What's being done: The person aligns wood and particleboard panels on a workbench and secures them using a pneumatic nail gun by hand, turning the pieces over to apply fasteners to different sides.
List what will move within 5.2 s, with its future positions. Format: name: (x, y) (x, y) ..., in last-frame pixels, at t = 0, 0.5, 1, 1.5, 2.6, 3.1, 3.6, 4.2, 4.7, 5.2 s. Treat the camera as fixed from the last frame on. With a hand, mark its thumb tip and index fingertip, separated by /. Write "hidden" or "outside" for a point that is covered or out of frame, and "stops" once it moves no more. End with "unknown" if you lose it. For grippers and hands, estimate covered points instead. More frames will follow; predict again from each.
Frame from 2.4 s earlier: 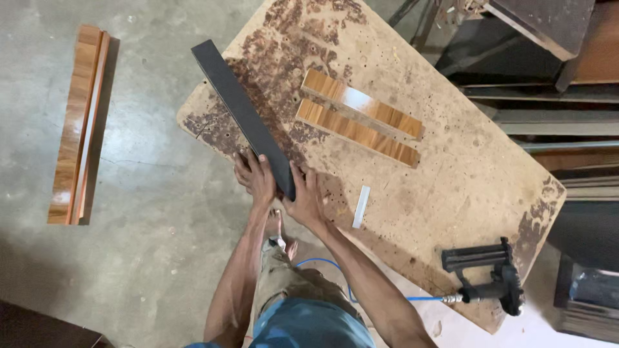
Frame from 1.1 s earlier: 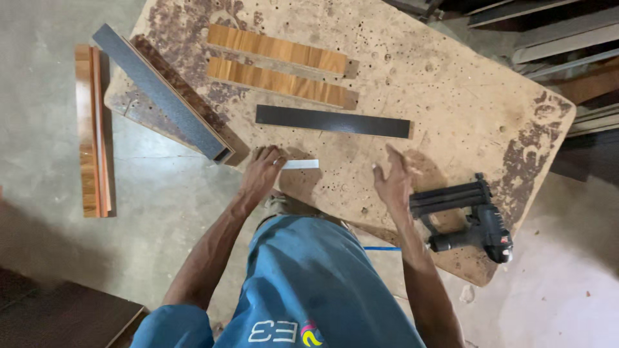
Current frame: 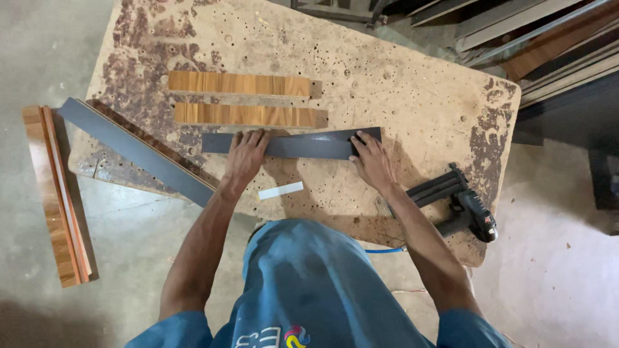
dark laminated particleboard strip: (288, 147) (291, 157) (311, 147) (305, 165) (313, 164) (340, 159) (347, 157) (336, 161) (326, 163) (314, 167)
dark laminated particleboard strip: (302, 135) (310, 141) (304, 154) (307, 157) (315, 155) (344, 151) (352, 149) (340, 152) (330, 153) (318, 155)
black pneumatic nail gun: (457, 205) (457, 205) (457, 205) (457, 205) (457, 205) (457, 205) (457, 205) (449, 215) (509, 227) (412, 222)
left hand: (262, 150)/(269, 129) (272, 174)/(266, 141) (256, 184)/(242, 156) (245, 174)/(238, 148) (364, 176)/(367, 166) (358, 175)/(369, 164) (361, 177)/(369, 166) (362, 176)/(367, 166) (363, 176)/(370, 167) (351, 174)/(364, 167)
right hand: (349, 162)/(351, 138) (355, 166)/(351, 142) (372, 142)/(365, 117) (368, 166)/(363, 148) (386, 179)/(385, 157) (382, 178)/(393, 165) (390, 178)/(401, 165) (457, 223)/(456, 227) (491, 233)/(497, 229) (400, 231)/(401, 232)

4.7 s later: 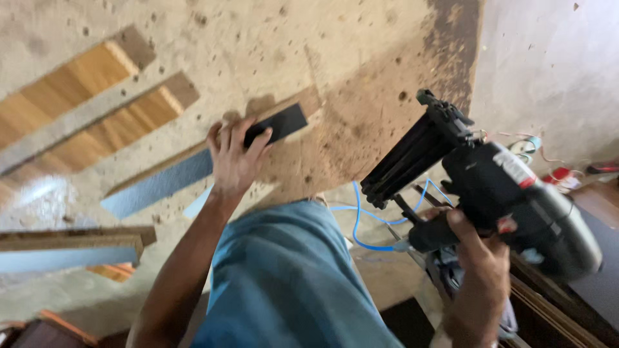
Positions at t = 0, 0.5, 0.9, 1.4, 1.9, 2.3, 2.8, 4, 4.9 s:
dark laminated particleboard strip: (203, 164) (194, 173) (201, 173) (208, 172) (230, 173) (231, 170) (225, 170) (265, 153) (284, 142)
dark laminated particleboard strip: (199, 150) (189, 156) (196, 157) (202, 157) (224, 158) (225, 155) (219, 155) (257, 139) (276, 129)
black pneumatic nail gun: (474, 184) (340, 189) (330, 177) (333, 202) (299, 204) (321, 204) (297, 202) (265, 222) (310, 214)
left hand: (268, 145)/(267, 133) (250, 150)/(259, 135) (260, 150)/(264, 137) (217, 189)/(205, 161) (214, 193)/(217, 175) (210, 190)/(218, 173) (209, 186)/(212, 170) (218, 198)/(190, 181) (265, 182)/(240, 146)
right hand: (446, 206)/(455, 194) (336, 215)/(337, 214) (328, 199)/(328, 191) (334, 226)/(333, 213) (305, 227)/(310, 224) (319, 231)/(326, 228) (300, 222)/(300, 209) (285, 250)/(295, 228) (317, 233)/(320, 229)

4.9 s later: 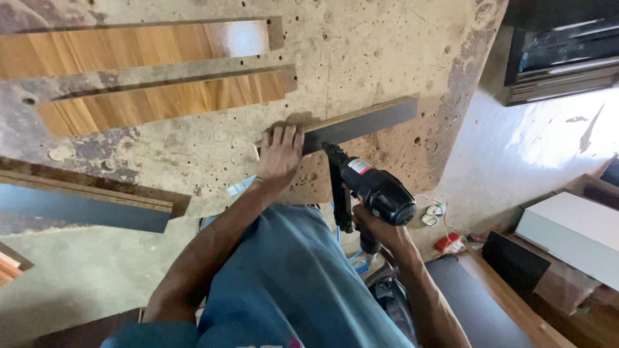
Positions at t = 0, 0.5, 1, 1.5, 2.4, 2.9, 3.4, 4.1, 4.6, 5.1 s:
dark laminated particleboard strip: (340, 131) (344, 128) (338, 127) (335, 124) (303, 128) (308, 130) (299, 130) (285, 148) (300, 133) (301, 131)
dark laminated particleboard strip: (338, 120) (341, 118) (336, 116) (333, 118) (306, 134) (311, 138) (303, 141) (289, 158) (303, 142) (306, 138)
black pneumatic nail gun: (368, 189) (363, 178) (382, 189) (399, 189) (404, 142) (393, 167) (305, 193) (325, 195) (353, 173) (399, 178)
left hand: (309, 163)/(299, 126) (306, 158)/(299, 128) (306, 154)/(297, 121) (316, 144)/(313, 111) (310, 146)/(303, 115) (288, 166)/(279, 134) (239, 190)/(221, 168) (250, 199)/(227, 166) (281, 169)/(270, 140) (284, 168)/(271, 138)
right hand: (356, 211)/(358, 208) (350, 192)/(355, 193) (370, 208)/(370, 208) (388, 211)/(387, 209) (397, 157)/(396, 157) (385, 188)/(382, 178) (313, 232)/(317, 205) (317, 219)/(320, 219) (345, 194)/(341, 193) (389, 194)/(383, 183)

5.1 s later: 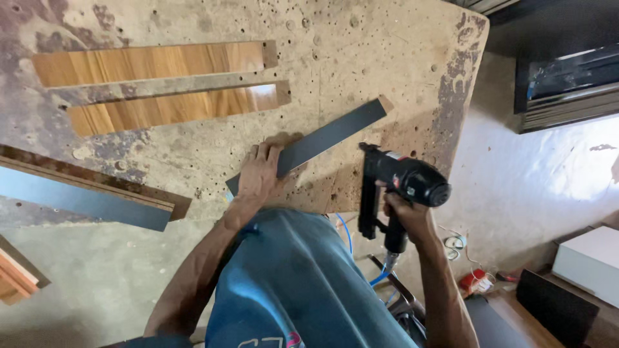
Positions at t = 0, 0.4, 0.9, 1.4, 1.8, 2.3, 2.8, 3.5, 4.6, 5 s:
dark laminated particleboard strip: (305, 140) (294, 128) (323, 139) (369, 146) (367, 153) (364, 148) (329, 137) (297, 127) (286, 141) (272, 151)
dark laminated particleboard strip: (309, 147) (301, 136) (312, 128) (359, 142) (358, 151) (355, 146) (318, 124) (303, 134) (294, 150) (279, 158)
black pneumatic nail gun: (397, 184) (410, 163) (407, 166) (452, 200) (452, 200) (452, 200) (410, 169) (396, 158) (293, 210) (333, 185)
left hand: (289, 174)/(278, 147) (280, 164)/(265, 139) (295, 178)/(276, 155) (371, 153)/(354, 110) (373, 169)/(363, 131) (368, 163)/(358, 125) (328, 139)/(314, 108) (271, 181)/(244, 155) (245, 213)/(226, 193) (263, 208)/(232, 181)
right hand: (387, 197)/(381, 186) (394, 168)/(429, 145) (373, 169)/(405, 142) (354, 184)/(357, 146) (349, 194)/(353, 148) (343, 186)/(347, 142) (373, 181)/(413, 160) (368, 168)/(406, 142) (304, 232)/(303, 213) (331, 204)/(333, 192)

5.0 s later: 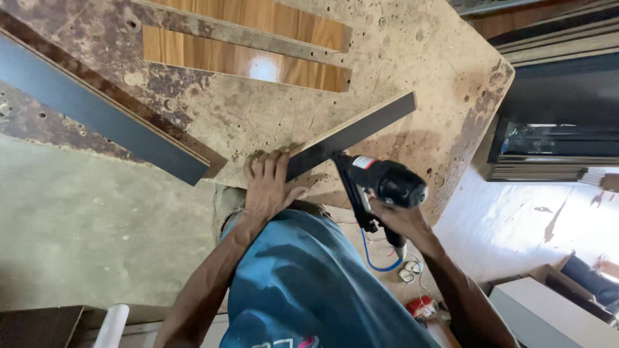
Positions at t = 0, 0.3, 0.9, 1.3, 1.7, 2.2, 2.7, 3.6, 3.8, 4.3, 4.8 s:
dark laminated particleboard strip: (332, 133) (342, 136) (344, 136) (352, 130) (359, 151) (418, 160) (418, 164) (420, 165) (422, 166) (411, 164) hidden
dark laminated particleboard strip: (337, 142) (346, 144) (348, 147) (355, 141) (355, 138) (409, 151) (410, 154) (412, 155) (414, 156) (403, 149) (361, 42)
black pneumatic nail gun: (377, 182) (393, 176) (425, 159) (459, 167) (427, 177) (426, 172) stops
left hand: (305, 187)/(284, 153) (306, 175)/(294, 151) (306, 177)/(297, 151) (321, 178)/(305, 146) (346, 162)/(335, 137) (394, 198)/(386, 169) (396, 201)/(384, 172) (391, 199)/(375, 172) (397, 199)/(381, 172) (396, 196)/(386, 164) (338, 71)/(356, 22)
right hand: (369, 200)/(372, 189) (379, 186)/(382, 176) (421, 167)/(419, 169) (450, 179)/(460, 170) (411, 190)/(444, 166) (399, 174)/(395, 154) (408, 172)/(405, 151) (420, 180)/(411, 154) (422, 175)/(408, 152) (401, 168)/(395, 149) (422, 179)/(415, 162)

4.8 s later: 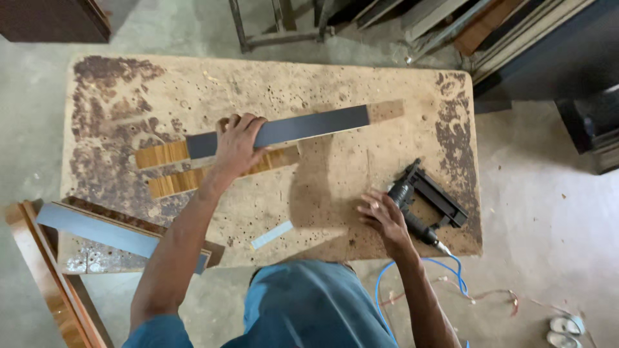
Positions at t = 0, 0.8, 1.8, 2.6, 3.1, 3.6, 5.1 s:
dark laminated particleboard strip: (280, 130) (246, 99) stops
dark laminated particleboard strip: (121, 236) (121, 236) (239, 211) (265, 221) (263, 225) (263, 215) (273, 194)
dark laminated particleboard strip: (126, 226) (126, 226) (126, 226) (126, 226) (262, 191) (262, 226) (275, 200)
left hand: (271, 153)/(266, 122) (176, 239)/(165, 204) (272, 224)/(268, 198) (255, 233)/(255, 219) (237, 207)/(228, 184) (228, 245)/(221, 218) (313, 212)/(313, 182)
right hand: (375, 206)/(371, 194) (318, 228)/(317, 215) (343, 212)/(345, 197) (347, 219)/(339, 210) (334, 208)/(334, 183) (332, 235)/(330, 206) (349, 196)/(341, 176)

